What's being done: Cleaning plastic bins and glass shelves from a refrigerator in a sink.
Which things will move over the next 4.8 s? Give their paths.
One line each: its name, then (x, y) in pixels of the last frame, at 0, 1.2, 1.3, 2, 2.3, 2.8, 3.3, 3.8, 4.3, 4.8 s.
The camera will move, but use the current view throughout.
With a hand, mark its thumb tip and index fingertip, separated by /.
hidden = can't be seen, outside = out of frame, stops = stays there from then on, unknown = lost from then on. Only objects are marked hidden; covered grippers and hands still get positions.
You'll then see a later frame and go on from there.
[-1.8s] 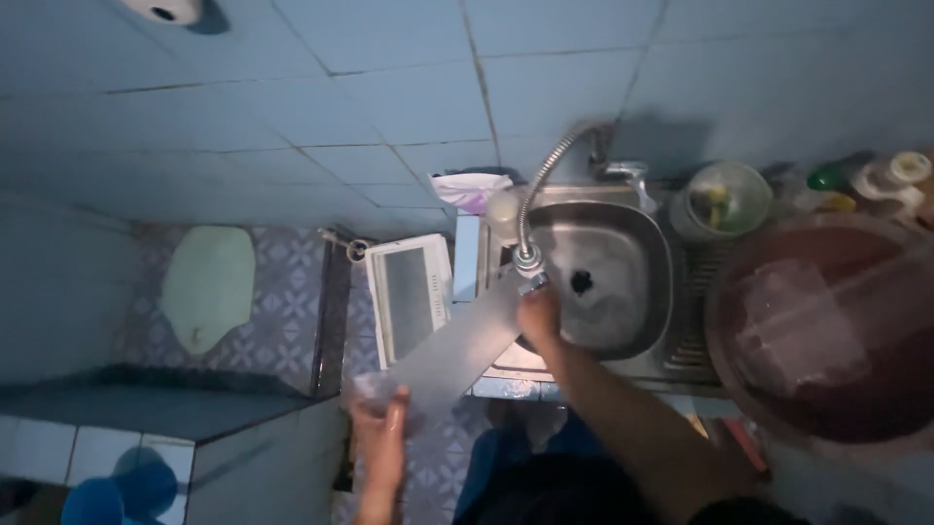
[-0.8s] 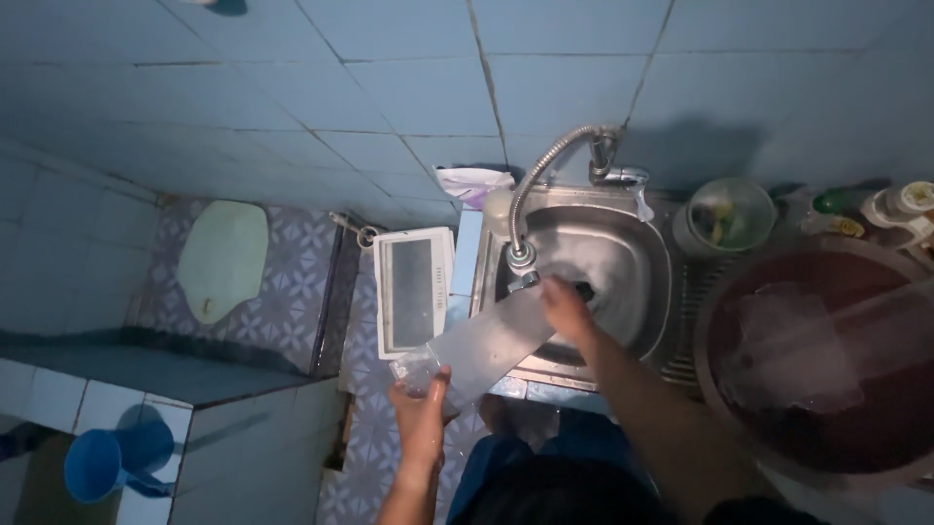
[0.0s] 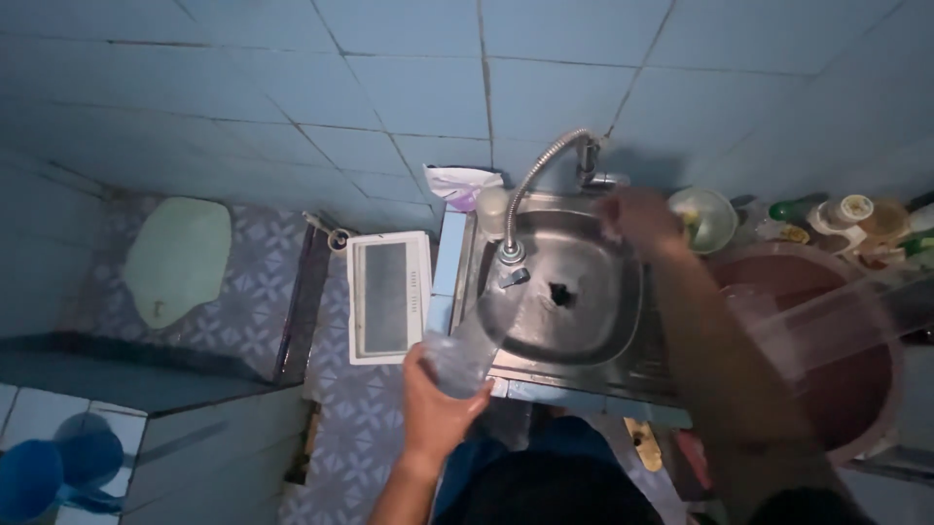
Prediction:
long clear plastic fridge bin: (474, 338) (443, 351) (441, 349) (526, 341) (601, 347) outside (930, 327) (882, 320) (840, 315) (798, 316)
chrome faucet lever: (619, 184) (611, 183) (612, 179) (641, 171) stops
left hand: (488, 382)/(423, 344) (387, 390)/(348, 362) (362, 383)/(344, 365) (376, 351)/(382, 329) (451, 320)/(459, 315) (705, 336)/(723, 348) (714, 354)/(707, 345) (732, 350)/(724, 343) (726, 376)/(726, 338) (462, 362)/(461, 360)
right hand: (611, 208)/(601, 214) (679, 148)/(627, 176) (687, 147)/(621, 173) (672, 302)/(659, 275) (797, 363)/(787, 323) outside outside outside outside (623, 375)/(618, 365)

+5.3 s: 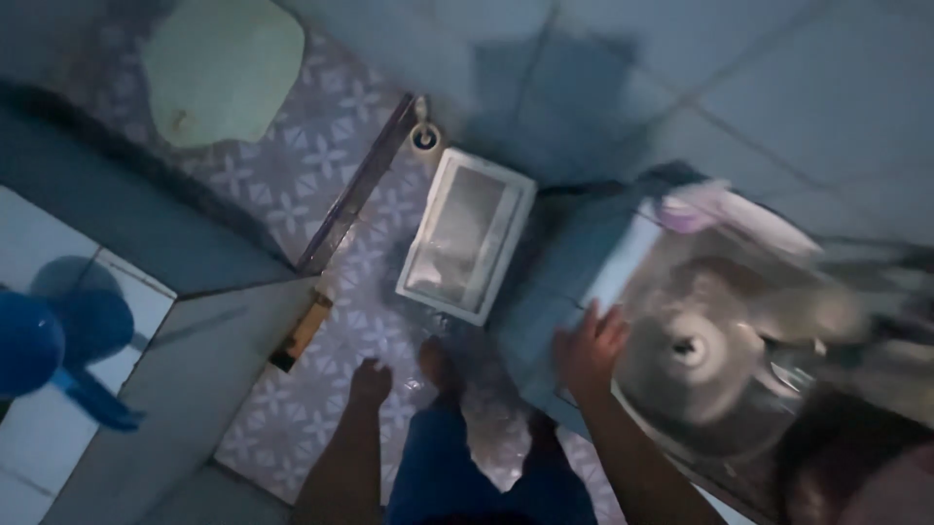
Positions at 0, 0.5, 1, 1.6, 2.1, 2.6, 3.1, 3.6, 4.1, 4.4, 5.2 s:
large white-framed glass shelf: (466, 236) (466, 236) (471, 203) (451, 206) (488, 318) (589, 432) (597, 358) (592, 367) (648, 419) (632, 386) (638, 389)
chrome faucet lever: outside outside outside outside outside outside outside outside outside (896, 282) (896, 282)
left hand: (389, 365)/(382, 359) (405, 268)/(390, 259) (416, 259)/(410, 258) (386, 262)/(387, 255) (349, 344)/(368, 328) (471, 375)/(515, 364) (532, 448)/(537, 366) (533, 423)/(532, 340) (597, 480)/(578, 392) (581, 491)/(573, 400) (475, 303)/(508, 295)
right hand: (558, 334)/(596, 304) (552, 319)/(599, 293) (560, 325)/(605, 304) (556, 317)/(608, 300) (598, 341)/(571, 328) (671, 429)/(655, 406) (637, 375)/(623, 375) (761, 382)/(757, 378) outside (725, 365)/(750, 344) (726, 487)/(701, 463)

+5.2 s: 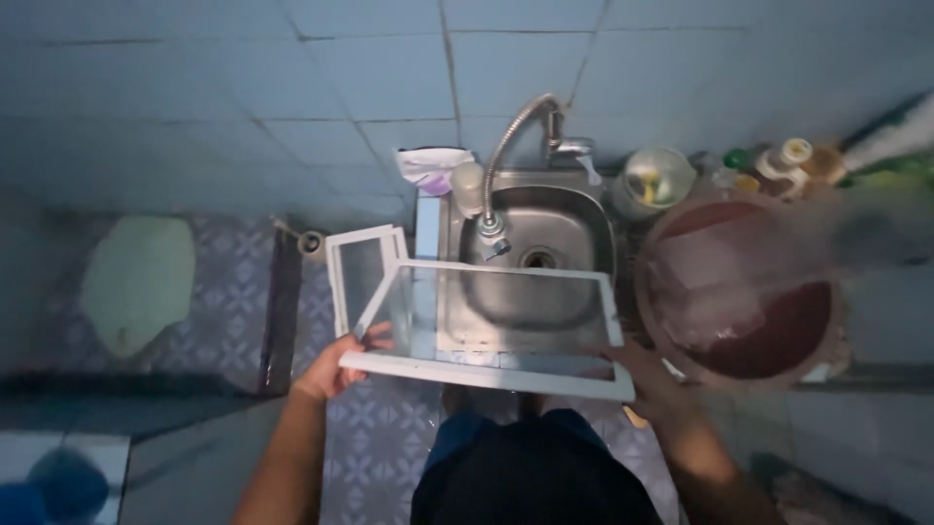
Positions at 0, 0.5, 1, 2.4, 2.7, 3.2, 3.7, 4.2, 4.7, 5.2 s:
large white-framed glass shelf: (493, 324) (488, 312) (473, 317) (600, 346) (601, 323) (593, 291) (567, 289) (499, 268) (448, 267) (425, 297)
left hand: (360, 345)/(387, 328) (371, 282)/(383, 283) (345, 298)/(358, 301) (561, 256)/(558, 227) (481, 242)/(480, 231) (495, 272)/(512, 280) (458, 236)/(472, 235) (402, 270)/(405, 239) (390, 315)/(382, 282) (381, 368)/(376, 329)
right hand: (607, 346)/(588, 344) (570, 374)/(575, 347) (570, 377)/(572, 349) (644, 438)/(670, 402) (625, 419)/(651, 387) (608, 385)/(637, 354) (591, 389)/(614, 358) (586, 346)/(589, 319) (558, 282)/(561, 264) (516, 239)/(522, 220)

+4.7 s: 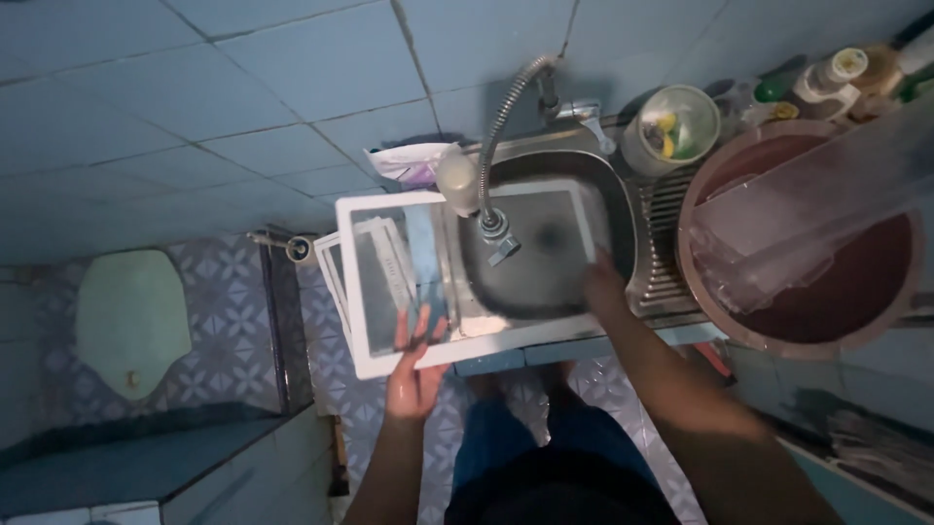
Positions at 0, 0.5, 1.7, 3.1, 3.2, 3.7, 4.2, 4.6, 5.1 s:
large white-framed glass shelf: (470, 274) (453, 318) (485, 332) (465, 388) (447, 382) (478, 343) (620, 315) (623, 299) (621, 290)
left hand: (420, 347)/(405, 308) (422, 415)/(407, 364) (491, 417)/(461, 360) (394, 480)/(405, 406) (388, 476)/(394, 403) (360, 397)/(376, 367) (516, 281)/(501, 250) (534, 283)/(533, 273) (538, 251)/(537, 228)
right hand: (588, 267)/(588, 247) (540, 234)/(544, 211) (487, 350)/(477, 312) (524, 284)/(520, 267) (501, 283)/(501, 266) (591, 286)/(577, 280) (725, 370)/(723, 344) (681, 386)/(700, 355) (679, 380)/(693, 349)

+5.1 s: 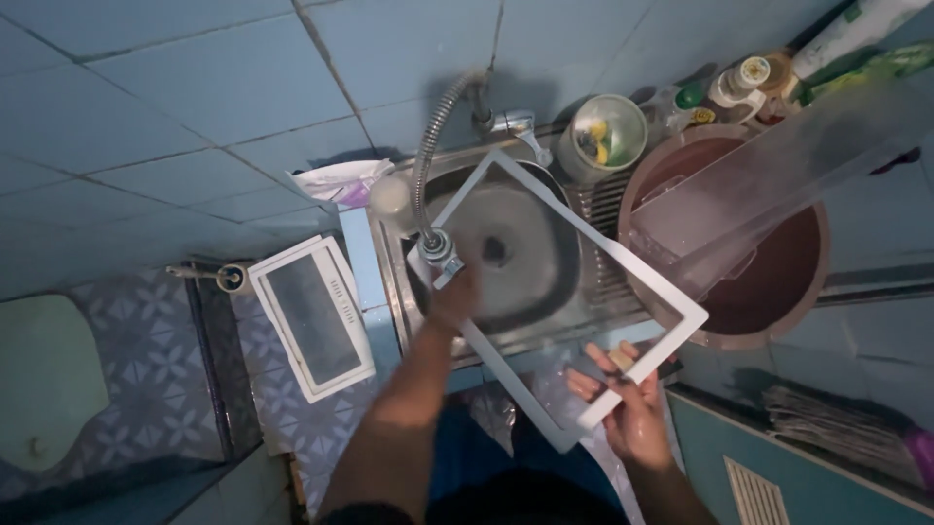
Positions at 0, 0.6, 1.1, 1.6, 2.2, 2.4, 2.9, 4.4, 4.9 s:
large white-framed glass shelf: (552, 298) (533, 262) (519, 280) (427, 300) (370, 355) (369, 374) (376, 376) hidden (400, 325)
white and purple plastic pouch: (341, 182) (341, 182) (341, 182) (341, 182) (341, 182) (341, 182) (308, 185) (922, 230) (875, 198)
left hand: (470, 267)/(467, 245) (576, 322)/(567, 277) (388, 245)/(382, 234) (305, 335)/(311, 344) (313, 434)/(311, 406) (322, 445)/(318, 416) (355, 431)/(345, 399) unknown
right hand: (613, 379)/(623, 346) (603, 344)/(608, 320) (611, 351)/(612, 314) (538, 285)/(532, 277) (448, 267)/(451, 261) (471, 250)/(466, 233) (325, 184)/(327, 172) outside (933, 210)/outside

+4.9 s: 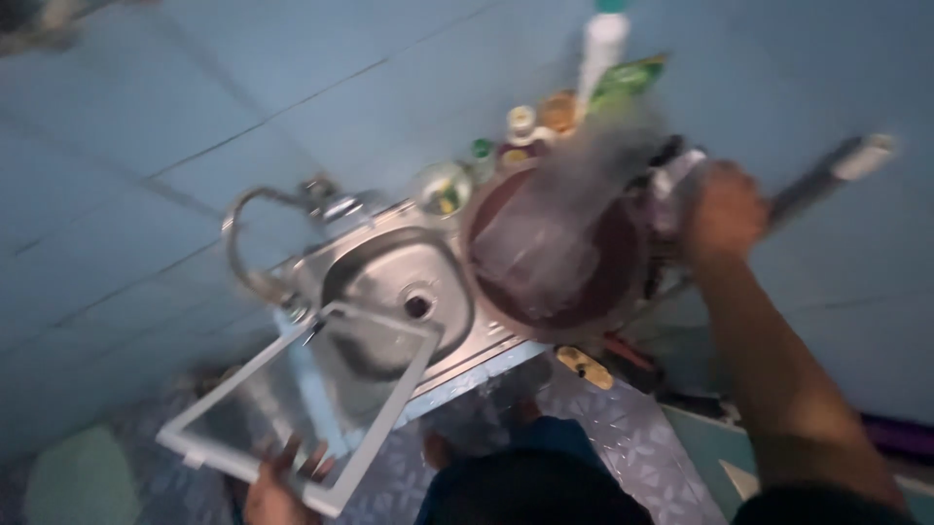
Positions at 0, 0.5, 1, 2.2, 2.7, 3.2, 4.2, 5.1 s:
large white-framed glass shelf: (306, 404) (318, 400) (288, 463) (346, 430) (353, 415) (348, 392) (330, 413) (301, 428)
white and purple plastic pouch: (677, 197) (673, 217) stops
left hand: (268, 453)/(270, 439) (271, 456)/(274, 430) outside/(213, 503) (284, 398)/(334, 378) (314, 398)/(339, 387) (286, 377)/(326, 364) (267, 471)/(264, 440) (259, 482)/(238, 455)
right hand: (697, 199)/(715, 170) (419, 383)/(424, 361) (411, 383)/(406, 374) outside/(380, 521) (409, 510)/(370, 503) (409, 485)/(363, 469) (372, 342)/(365, 345) (380, 204)/(387, 211)

